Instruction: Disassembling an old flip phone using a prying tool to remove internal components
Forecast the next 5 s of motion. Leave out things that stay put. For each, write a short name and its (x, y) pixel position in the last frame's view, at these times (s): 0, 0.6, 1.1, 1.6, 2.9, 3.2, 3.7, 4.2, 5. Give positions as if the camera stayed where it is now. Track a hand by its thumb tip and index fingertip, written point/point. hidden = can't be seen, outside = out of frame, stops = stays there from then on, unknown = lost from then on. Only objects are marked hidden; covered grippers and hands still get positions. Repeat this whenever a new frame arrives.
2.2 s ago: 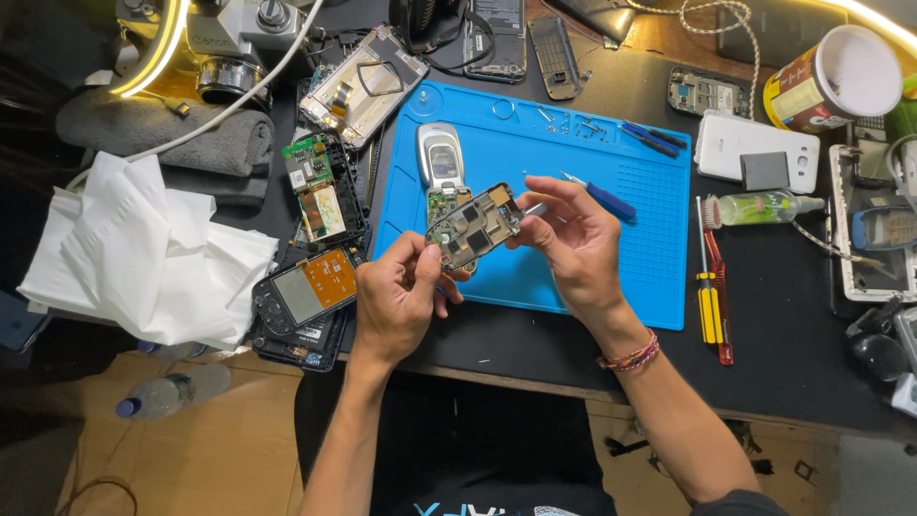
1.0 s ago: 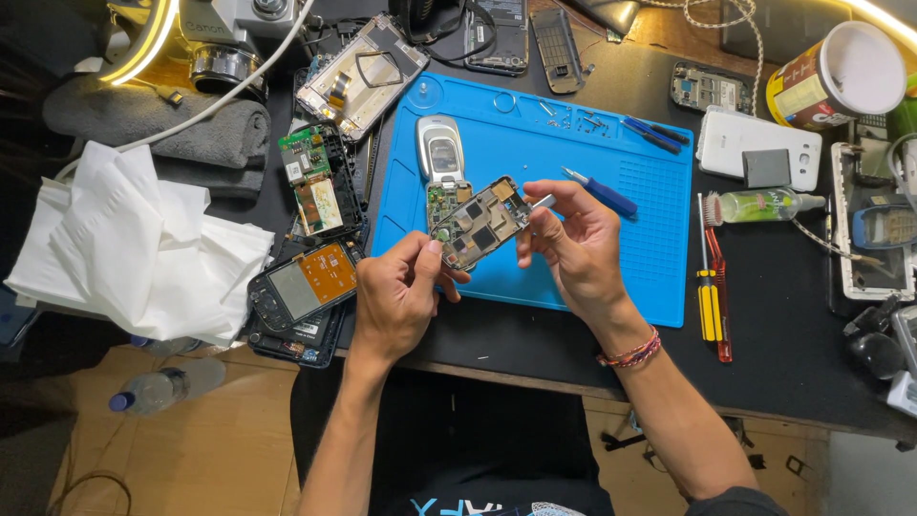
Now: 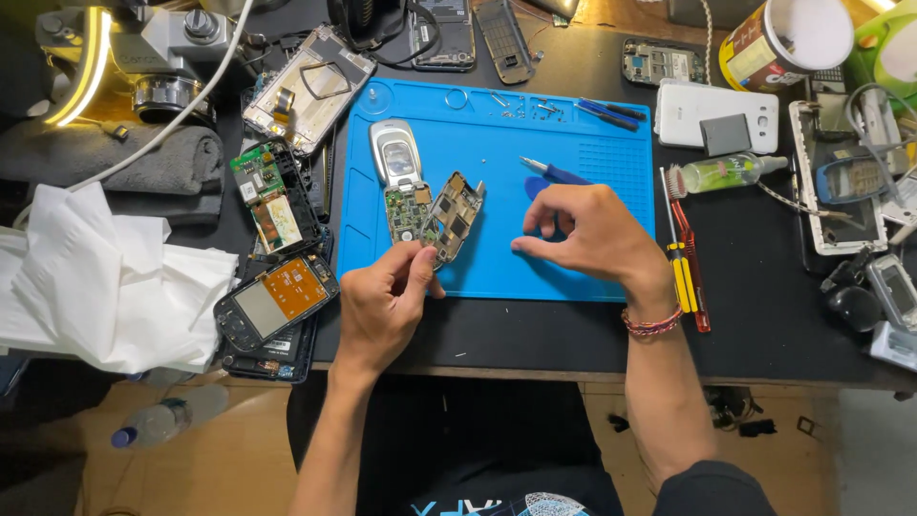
phone rear housing with antenna: (453, 218) (466, 219) (462, 223) (459, 224) (688, 246) (689, 242) (667, 237) (598, 220) (441, 239)
small gold square component: (454, 185) (468, 187) (466, 190) (462, 191) (704, 214) (703, 212) (677, 207) (601, 182) (421, 204)
left hand: (427, 251)/(440, 264) (444, 253)/(453, 268) (443, 257)/(449, 274) (439, 257)/(448, 272) (663, 277)/(668, 282) (668, 273)/(674, 283) (644, 267)/(651, 281) (580, 259)/(592, 270) (408, 245)/(427, 248)
right hand: (523, 243)/(528, 229) (521, 225)/(517, 210) (505, 232)/(497, 206) (482, 227)/(494, 202) (727, 242)/(736, 240) (710, 249)/(718, 251) (701, 234)/(710, 238) (620, 220)/(632, 195) (460, 225)/(461, 180)

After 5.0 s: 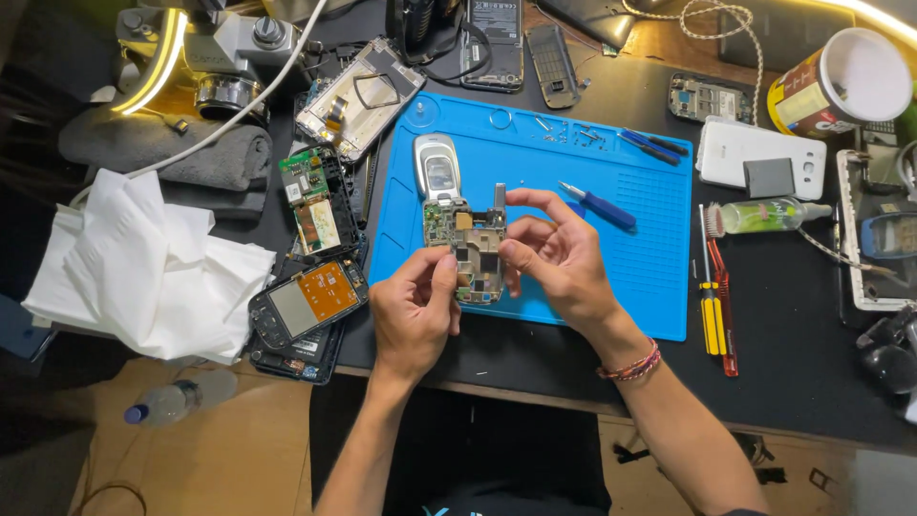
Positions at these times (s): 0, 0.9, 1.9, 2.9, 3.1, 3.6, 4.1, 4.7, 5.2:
phone rear housing with antenna: (479, 257) (475, 275) (490, 274) (466, 301) (467, 302) (471, 304) (477, 294) (491, 297) (496, 294)
small gold square component: (463, 221) (460, 240) hidden (455, 258) (455, 260) (458, 261) (462, 263) (467, 266) (469, 268)
left hand: (447, 259)/(464, 264) (445, 266)/(447, 238) (465, 285)/(460, 267) (447, 272)/(457, 270) (446, 271)/(461, 272) (450, 271)/(472, 272) (457, 266)/(461, 252) (463, 277)/(462, 260) (468, 276)/(461, 265)
right hand: (500, 245)/(503, 200) (496, 260)/(490, 220) (496, 278)/(498, 251) (483, 287)/(469, 247) (480, 294)/(470, 249) (484, 292)/(476, 252) (495, 266)/(478, 244) (495, 274)/(481, 258) (499, 269)/(481, 254)

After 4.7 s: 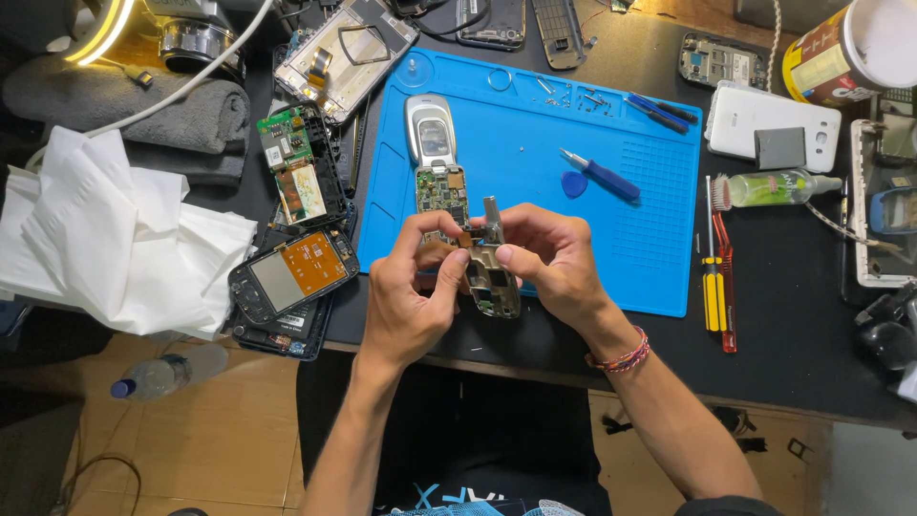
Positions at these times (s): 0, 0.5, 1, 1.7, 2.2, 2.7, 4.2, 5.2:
phone rear housing with antenna: (490, 272) (495, 270) (493, 266) (504, 263) (502, 258) (489, 255) (489, 273) (479, 270)
left hand: (460, 251)/(459, 233) (466, 250)/(458, 238) (466, 247)/(461, 230) (473, 248)/(464, 250) (471, 256)/(473, 260) (469, 252)/(466, 250) (473, 256)/(458, 230) (463, 251)/(446, 229)
right hand: (495, 248)/(480, 231) (499, 242)/(480, 227) (503, 244)/(488, 221) (508, 242)/(487, 228) (517, 235)/(492, 220) (505, 233)/(507, 199) (494, 231)/(491, 226) (485, 240)/(483, 229)

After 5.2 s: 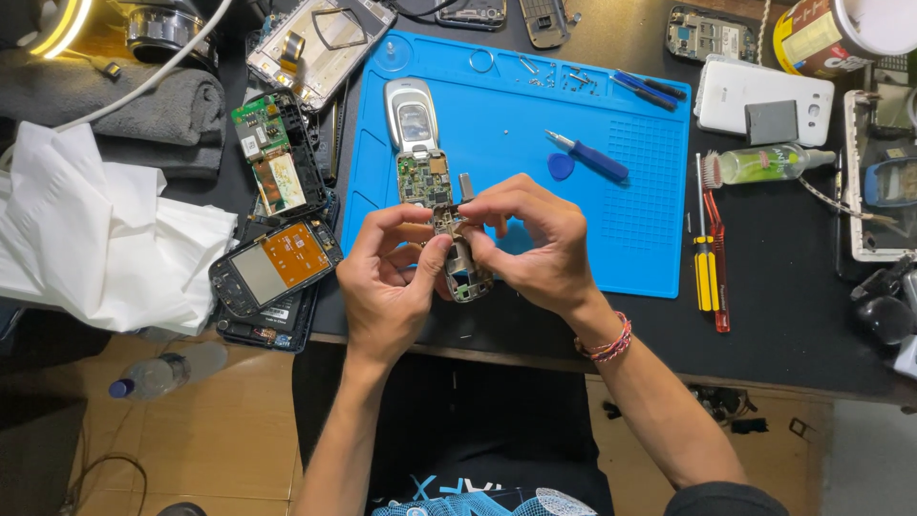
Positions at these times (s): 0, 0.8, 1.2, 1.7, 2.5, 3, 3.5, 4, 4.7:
phone rear housing with antenna: (460, 255) (488, 248) (715, 261) (801, 290) (652, 254) (475, 242) (474, 181) (448, 188) (421, 159)
small gold square component: (458, 226) (478, 210) (575, 227) (689, 248) (686, 222) stops
left hand: (444, 236)/(426, 214) (457, 230)/(442, 209) (634, 240)/(634, 220) (696, 256)/(700, 243) (589, 224)/(591, 211) (454, 236)/(448, 204) (384, 209)/(381, 191) (377, 222)/(381, 194) (385, 210)/(378, 184)
right hand: (466, 224)/(461, 212) (493, 205)/(485, 200) (674, 215)/(674, 208) (757, 259)/(765, 251) (610, 224)/(628, 188) (490, 218)/(495, 166) (507, 170)/(505, 130) (482, 175)/(485, 144) (459, 191)/(459, 163)

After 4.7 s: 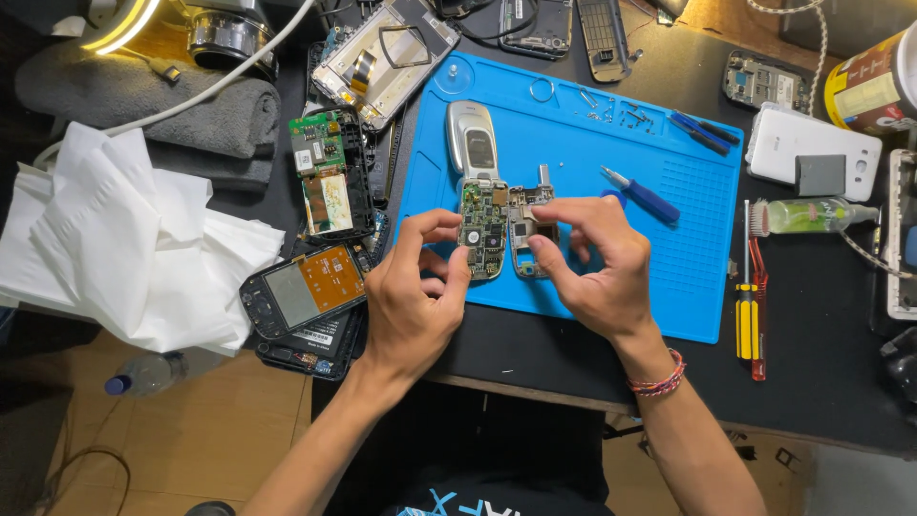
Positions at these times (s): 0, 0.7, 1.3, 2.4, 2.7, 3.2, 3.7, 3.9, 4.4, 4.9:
silver flip phone with exposed circuit board: (483, 183) (514, 191) (517, 194) (499, 206) (488, 203) (481, 196) (487, 200) (488, 203) (496, 207) (499, 212)
left hand: (457, 247)/(454, 221) (477, 252)/(473, 207) (478, 257)/(480, 210) (464, 223)/(493, 195) (453, 210)/(502, 188) (457, 209)/(492, 177) (469, 213)/(501, 183) (473, 214)/(503, 185) (495, 233)/(509, 188) (488, 237)/(503, 193)
right hand: (532, 232)/(537, 204) (529, 251)/(551, 194) (529, 250)/(553, 191) (518, 272)/(536, 207) (502, 266)/(520, 218) (486, 225)/(487, 212) (493, 220)/(496, 215) (501, 220)/(502, 213) (505, 222)/(506, 222) (507, 223)/(511, 230)

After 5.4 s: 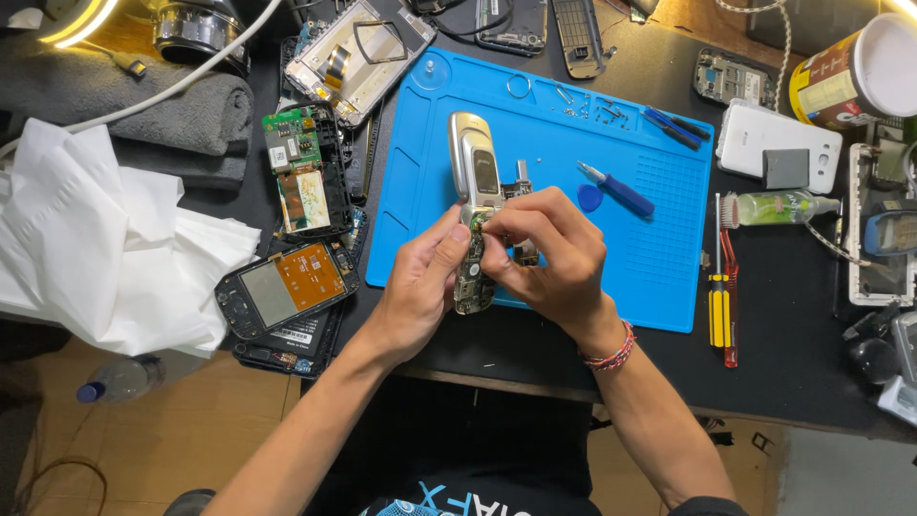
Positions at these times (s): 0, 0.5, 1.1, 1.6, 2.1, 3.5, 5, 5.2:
silver flip phone with exposed circuit board: (477, 211) (476, 211) (474, 211) (478, 210) (476, 208) (462, 194) (469, 200) (472, 203)
left hand: (470, 239)/(487, 196) (462, 223)/(486, 186) (458, 223)/(484, 190) (467, 227)/(481, 188) (479, 222)/(483, 166) (434, 209)/(468, 180) (453, 223)/(473, 178) (468, 233)/(474, 177)
right hand: (484, 220)/(489, 226) (477, 225)/(485, 226) (481, 222)/(480, 222) (487, 220)/(488, 223) (489, 225)/(490, 220) (483, 274)/(485, 266) (489, 237)/(500, 207) (491, 229)/(500, 210)

